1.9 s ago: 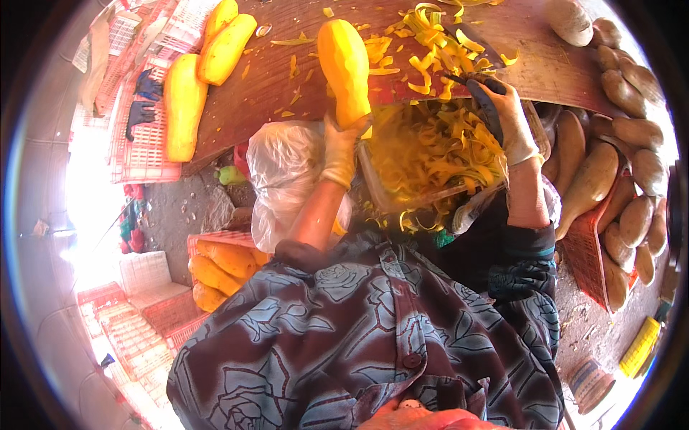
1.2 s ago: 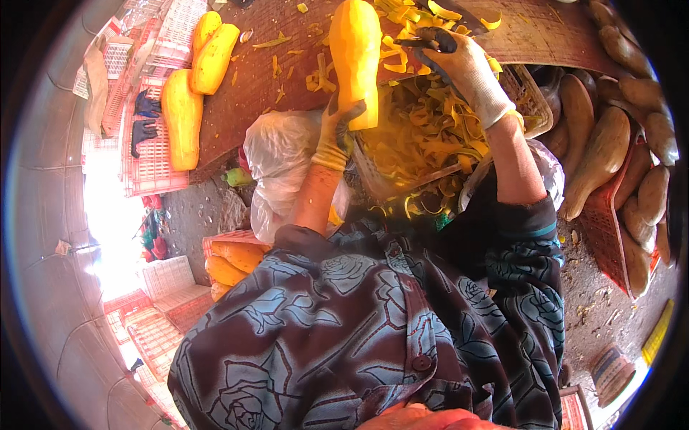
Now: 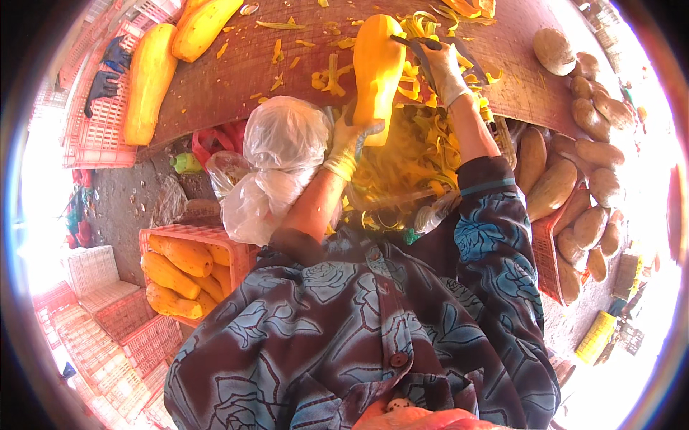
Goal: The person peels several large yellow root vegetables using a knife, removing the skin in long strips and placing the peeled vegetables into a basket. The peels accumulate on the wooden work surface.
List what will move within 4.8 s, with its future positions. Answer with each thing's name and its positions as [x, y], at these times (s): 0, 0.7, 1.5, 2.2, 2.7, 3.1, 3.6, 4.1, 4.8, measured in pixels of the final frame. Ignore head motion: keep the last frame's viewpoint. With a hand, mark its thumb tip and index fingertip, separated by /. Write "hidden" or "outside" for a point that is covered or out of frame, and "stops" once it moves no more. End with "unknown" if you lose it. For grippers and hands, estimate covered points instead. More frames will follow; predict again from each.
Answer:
dark-handled peeling knife: [415, 43] [407, 86] [405, 75] [410, 33] [421, 52] [407, 37] [406, 120] [399, 96] [406, 103]
left hand: [379, 120]/[369, 99] [382, 118]/[371, 94] [387, 124]/[375, 97] [392, 125]/[380, 104] [397, 126]/[382, 100] [396, 123]/[382, 100] [400, 127]/[385, 99] [399, 134]/[381, 94] [365, 108]/[382, 99]
right hand: [412, 34]/[410, 51] [407, 89]/[402, 88] [405, 81]/[405, 73] [408, 28]/[411, 31] [426, 59]/[421, 56] [408, 41]/[408, 42] [409, 129]/[410, 116] [403, 106]/[406, 91] [408, 113]/[411, 104]

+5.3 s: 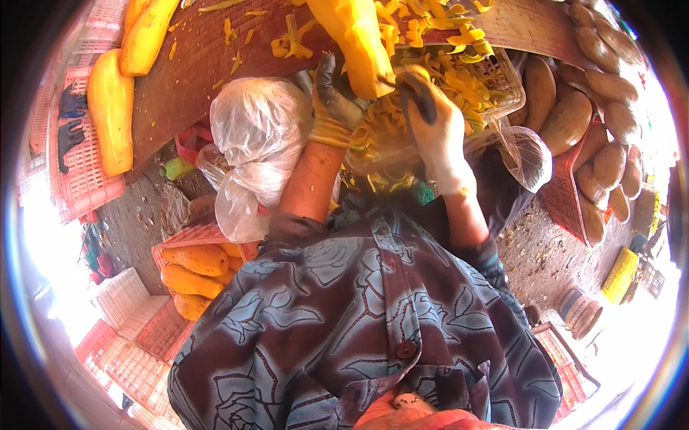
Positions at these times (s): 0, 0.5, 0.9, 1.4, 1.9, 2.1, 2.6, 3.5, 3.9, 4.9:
peeled yellow squash: [354, 30] [351, 28] [328, 26] [306, 33] [311, 34] [309, 34] [310, 33] [301, 32] stops
dark-handled peeling knife: [403, 88] [419, 148] [413, 125] [389, 39] outside [342, 13] [380, 124] [362, 44] outside [337, 32]
left hand: [326, 54]/[354, 38] [355, 62]/[349, 50] [325, 69]/[334, 59] [312, 84]/[314, 72] [310, 89]/[314, 73] [308, 82]/[316, 70] [315, 74]/[320, 61] [292, 79]/[310, 64] [291, 80]/[314, 67] [293, 74]/[313, 59]
right hand: [404, 99]/[407, 84] [414, 156]/[419, 137] [414, 135]/[412, 120] [394, 43]/[389, 35] outside [345, 20]/[343, 15] [378, 127]/[371, 116] [363, 52]/[356, 44] outside [344, 41]/[339, 33]

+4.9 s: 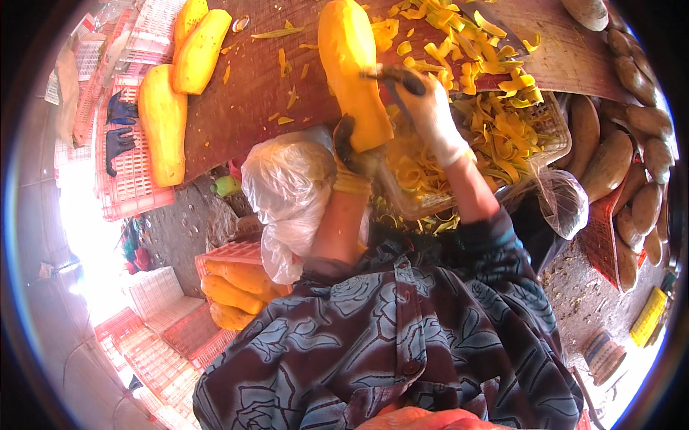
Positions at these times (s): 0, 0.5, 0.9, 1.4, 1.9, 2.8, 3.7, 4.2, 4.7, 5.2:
peeled yellow squash: [352, 71] [340, 73] [336, 73] [363, 66] [371, 53] [384, 48] [370, 48] [376, 47] [381, 50] [384, 51]
dark-handled peeling knife: [385, 75] [373, 41] [431, 149] [468, 128] [470, 129] [446, 108] [434, 52] [444, 56] [459, 70] [430, 61]
left hand: [343, 116]/[363, 101] [323, 117]/[349, 99] [321, 123]/[349, 103] [354, 119]/[349, 101] [364, 57]/[347, 30] [401, 34]/[398, 18] [397, 18]/[383, 19] [405, 25]/[394, 19] [395, 29]/[393, 21] [394, 28]/[397, 20]
right hand: [393, 86]/[388, 76] [383, 52]/[375, 47] [435, 156]/[426, 142] [477, 137]/[469, 126] [478, 136]/[470, 126] [450, 122]/[451, 107] [446, 66]/[446, 48] [458, 71]/[458, 55] [458, 88]/[454, 73] [440, 72]/[436, 57]

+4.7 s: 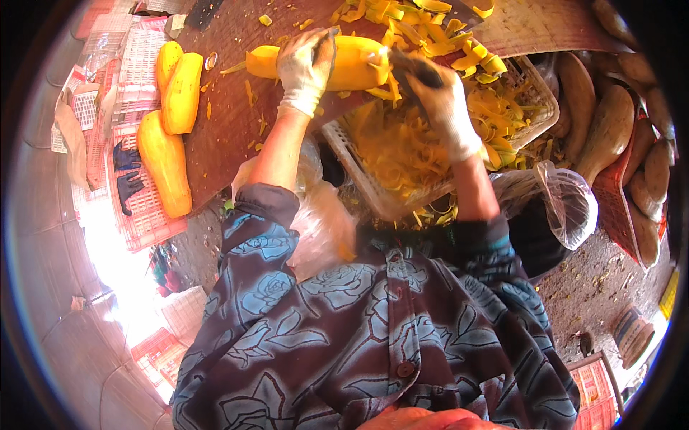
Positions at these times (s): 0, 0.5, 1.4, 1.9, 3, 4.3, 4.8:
peeled yellow squash: [325, 62] [325, 63] [328, 61] [330, 61] [319, 75] [316, 90] [318, 88]
dark-handled peeling knife: [403, 61] [369, 61] [405, 62] [361, 52] [373, 59] [376, 100] [363, 90]
left hand: [331, 38]/[330, 30] [327, 39]/[331, 28] [313, 36]/[310, 34] [313, 38]/[309, 34] [307, 36]/[293, 39] [302, 69]/[297, 58] [305, 70]/[303, 59]
right hand: [406, 80]/[399, 66] [381, 70]/[375, 55] [408, 65]/[404, 57] [367, 53]/[365, 42] [382, 65]/[375, 54] [392, 109]/[383, 109] [379, 102]/[374, 89]

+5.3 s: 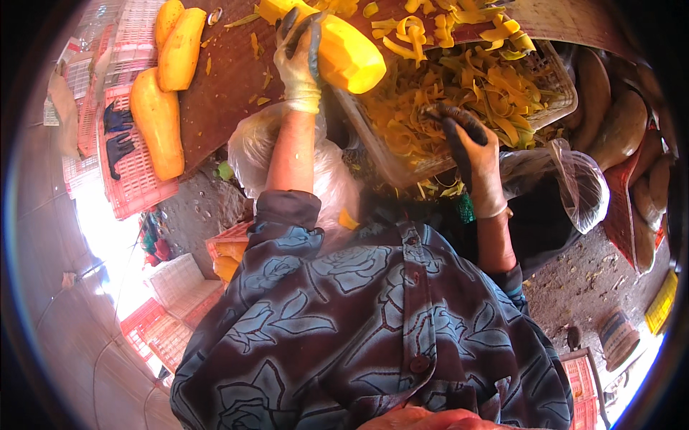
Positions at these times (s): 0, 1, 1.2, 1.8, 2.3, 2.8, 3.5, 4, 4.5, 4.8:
peeled yellow squash: [329, 45] [316, 36] [320, 31] [323, 18] [321, 17] [322, 16] [325, 12] stops
dark-handled peeling knife: [444, 116] [420, 105] [414, 70] outside outside outside outside [411, 1] outside outside
left hand: [311, 27]/[307, 15] [336, 54]/[290, 44] [348, 50]/[293, 36] [381, 48]/[311, 28] [386, 39]/[312, 22] [388, 36]/[315, 20] [394, 35]/[315, 16] [394, 34]/[310, 25] stops
right hand: [447, 120]/[441, 110] [426, 106]/[420, 100] [420, 80]/[417, 63] outside outside outside outside outside [355, 0]/outside outside

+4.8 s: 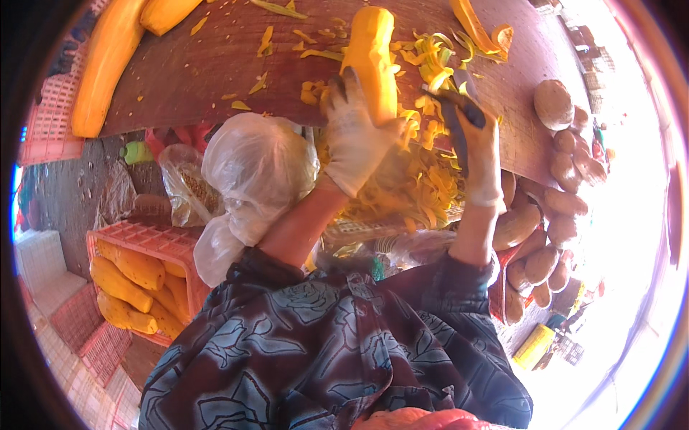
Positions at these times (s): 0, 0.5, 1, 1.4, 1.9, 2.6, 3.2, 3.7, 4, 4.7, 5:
dark-handled peeling knife: [444, 98] [398, 27] [398, 65] [416, 25] [397, 37] [420, 50] [398, 49] [398, 21] [399, 33] [398, 37] [387, 31]
right hand: [448, 105]/[438, 96] [399, 32]/[393, 32] [406, 71]/[400, 66] [417, 30]/[413, 28] [400, 42]/[394, 46] [424, 60]/[415, 55] [406, 53]/[397, 51] [398, 24]/[397, 25] [401, 35]/[399, 34] [399, 39]/[396, 40] [390, 36]/[389, 28]

